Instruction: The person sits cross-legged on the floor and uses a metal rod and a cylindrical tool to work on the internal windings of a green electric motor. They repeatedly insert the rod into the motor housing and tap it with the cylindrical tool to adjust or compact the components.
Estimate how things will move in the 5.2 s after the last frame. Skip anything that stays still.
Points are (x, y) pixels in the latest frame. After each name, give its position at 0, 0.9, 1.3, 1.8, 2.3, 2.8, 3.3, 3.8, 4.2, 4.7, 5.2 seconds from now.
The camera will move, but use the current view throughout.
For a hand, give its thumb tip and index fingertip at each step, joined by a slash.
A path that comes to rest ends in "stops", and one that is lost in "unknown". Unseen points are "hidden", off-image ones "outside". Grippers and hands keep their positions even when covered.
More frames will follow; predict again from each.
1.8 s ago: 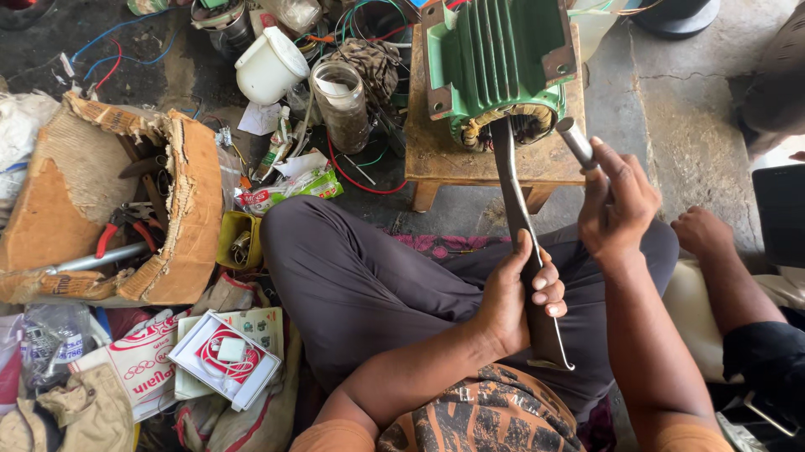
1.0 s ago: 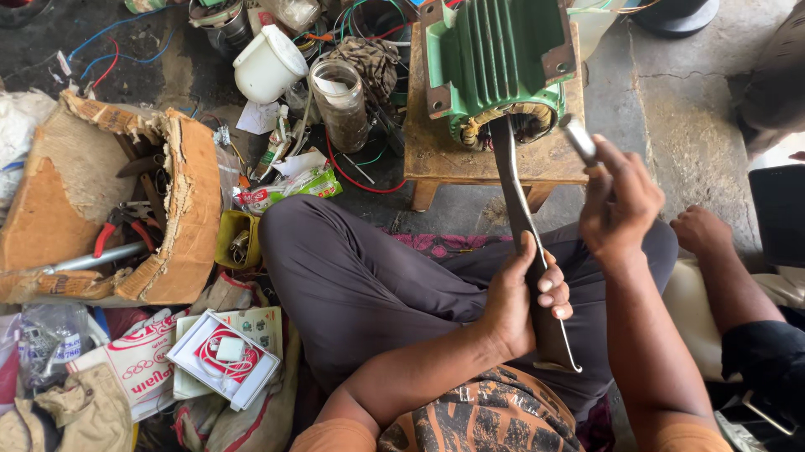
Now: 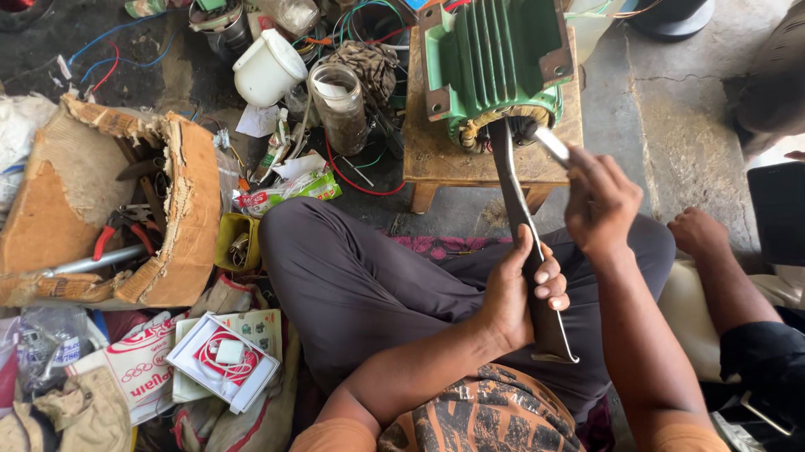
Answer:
short shiny steel cylinder: (563, 156) (573, 161) (585, 161) (572, 161) (543, 168) (551, 161) (594, 155) (596, 156) (571, 156) (578, 160) (553, 159)
right hand: (580, 167)/(574, 144) (585, 172)/(581, 150) (591, 168)/(590, 147) (583, 170)/(580, 147) (563, 182)/(551, 157) (563, 176)/(554, 154) (603, 167)/(603, 146) (604, 166)/(607, 147) (576, 170)/(571, 151) (593, 174)/(590, 148) (564, 175)/(555, 152)

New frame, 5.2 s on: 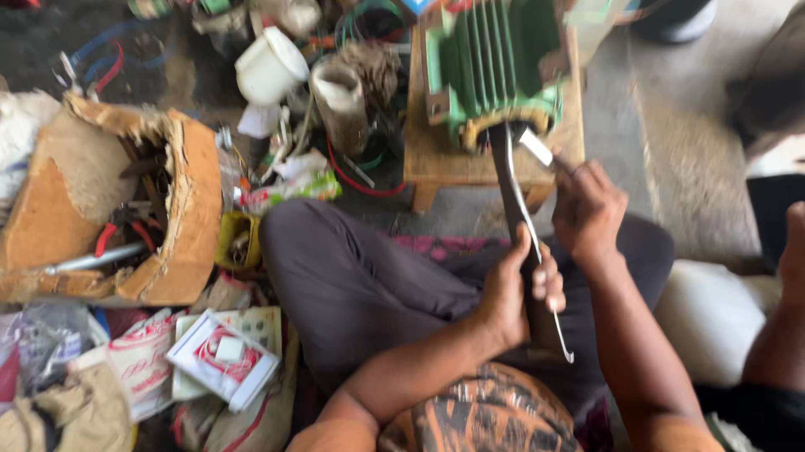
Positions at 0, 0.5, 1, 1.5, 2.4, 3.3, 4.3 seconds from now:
long flat dark metal bar with hooked end: (521, 236) (517, 239) (517, 239) (517, 243) (521, 239) (522, 259) (525, 238)
short shiny steel cylinder: (551, 161) (594, 158) (562, 161) (535, 172) (572, 168) (569, 176) (580, 233)
left hand: (517, 230)/(543, 255) (510, 233)/(534, 258) (511, 233)/(536, 256) (512, 234)/(537, 258) (513, 235)/(540, 261) (518, 266)/(543, 296) (521, 244)/(547, 268)
right hand: (562, 177)/(553, 154) (604, 171)/(608, 147) (575, 175)/(570, 151) (554, 182)/(546, 158) (577, 180)/(573, 160) (578, 190)/(577, 167) (582, 244)/(587, 227)

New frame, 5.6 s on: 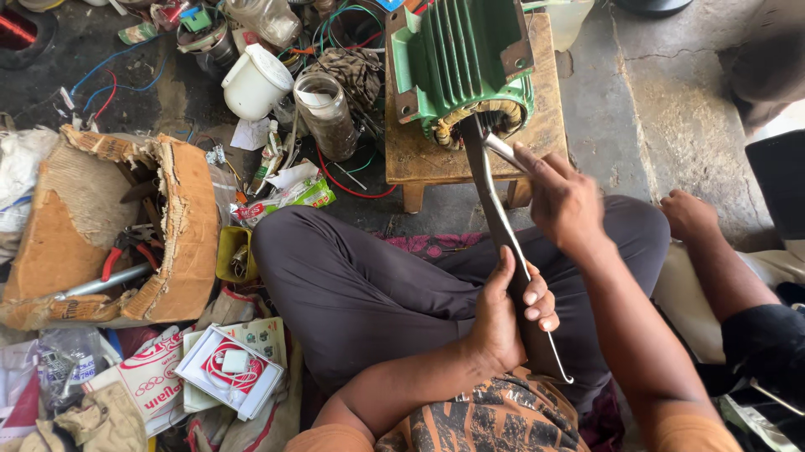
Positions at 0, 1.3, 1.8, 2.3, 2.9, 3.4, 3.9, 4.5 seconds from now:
long flat dark metal bar with hooked end: (504, 242) (503, 250) (533, 269) (505, 251) (505, 224) stops
short shiny steel cylinder: (516, 161) (568, 212) (555, 249) (524, 225) (548, 183) (525, 159) (518, 160) (518, 157)
left hand: (498, 250)/(528, 274) (512, 274)/(534, 304) (554, 337)/(554, 330) (511, 284)/(526, 283) (500, 225)/(515, 240) (505, 218)/(521, 234) stops
right hand: (542, 168)/(535, 141) (552, 228)/(563, 191) (524, 269)/(539, 256) (500, 246)/(507, 223) (547, 206)/(553, 176) (541, 172)/(533, 153) (537, 171)/(523, 151) (538, 173)/(523, 149)

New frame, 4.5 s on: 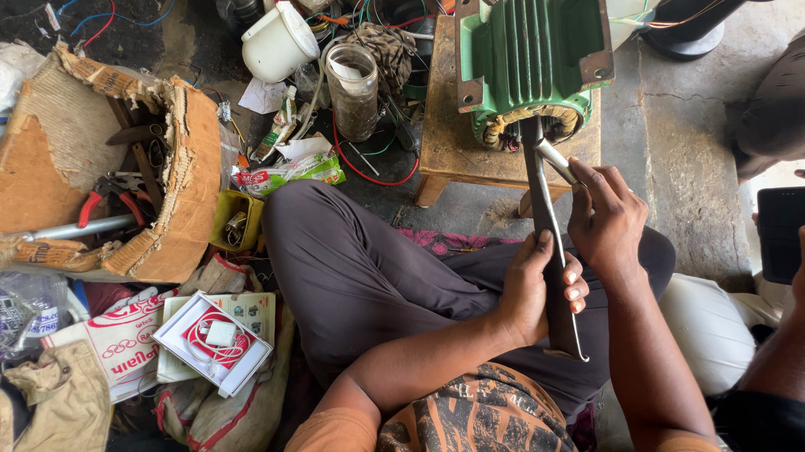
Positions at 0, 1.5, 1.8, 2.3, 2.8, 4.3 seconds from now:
short shiny steel cylinder: (565, 169) (565, 170) (582, 166) (564, 172) (564, 171) (579, 164)
right hand: (580, 188)/(573, 163) (582, 191)/(574, 164) (590, 180)/(584, 158) (581, 192)/(570, 164) (581, 191)/(571, 165) (593, 177)/(586, 157)

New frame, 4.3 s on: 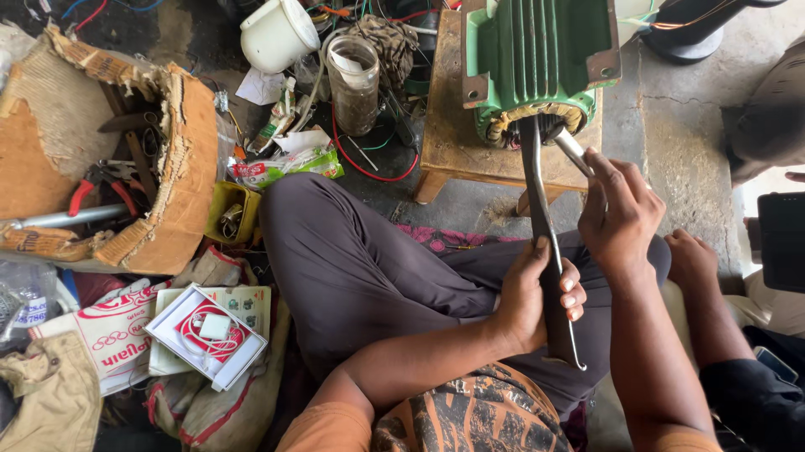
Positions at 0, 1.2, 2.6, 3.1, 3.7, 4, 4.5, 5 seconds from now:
short shiny steel cylinder: (584, 163) (607, 150) (603, 150) (569, 164) (578, 158) (569, 150) (568, 154) (565, 159)
left hand: (539, 235)/(554, 255) (542, 232)/(558, 252) (541, 231)/(556, 251) (543, 233)/(558, 249) (544, 237)/(560, 257) (541, 237)/(558, 258) (544, 245)/(561, 264) (541, 252)/(559, 273)
right hand: (597, 177)/(591, 157) (625, 166)/(619, 143) (621, 170)/(613, 145) (586, 175)/(574, 148) (600, 171)/(590, 147) (595, 165)/(585, 142) (596, 166)/(585, 142) (592, 172)/(578, 146)

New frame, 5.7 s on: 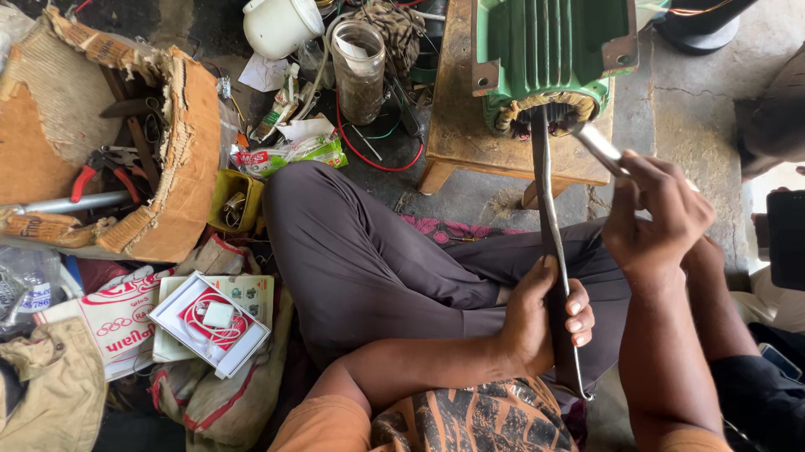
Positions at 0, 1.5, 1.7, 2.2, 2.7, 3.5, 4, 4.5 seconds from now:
long flat dark metal bar with hooked end: (551, 246) (554, 233) (552, 243) (550, 219) (548, 242) (555, 239) (544, 233) (544, 287)
short shiny steel cylinder: (610, 159) (597, 149) (604, 149) (573, 149) (574, 156) (594, 146) (576, 168) (610, 253)
left hand: (543, 252)/(566, 287) (550, 230)/(564, 253) (549, 250)/(564, 272) (541, 211)/(556, 234) (545, 253)/(557, 275) (550, 242)/(563, 261) (542, 234)/(554, 254) (552, 316)/(552, 317)
right hand: (627, 173)/(624, 163) (624, 163)/(613, 143) (616, 166)/(609, 153) (608, 165)/(602, 144) (606, 165)/(595, 151) (613, 166)/(605, 148) (596, 185)/(592, 165) (580, 263)/(581, 244)

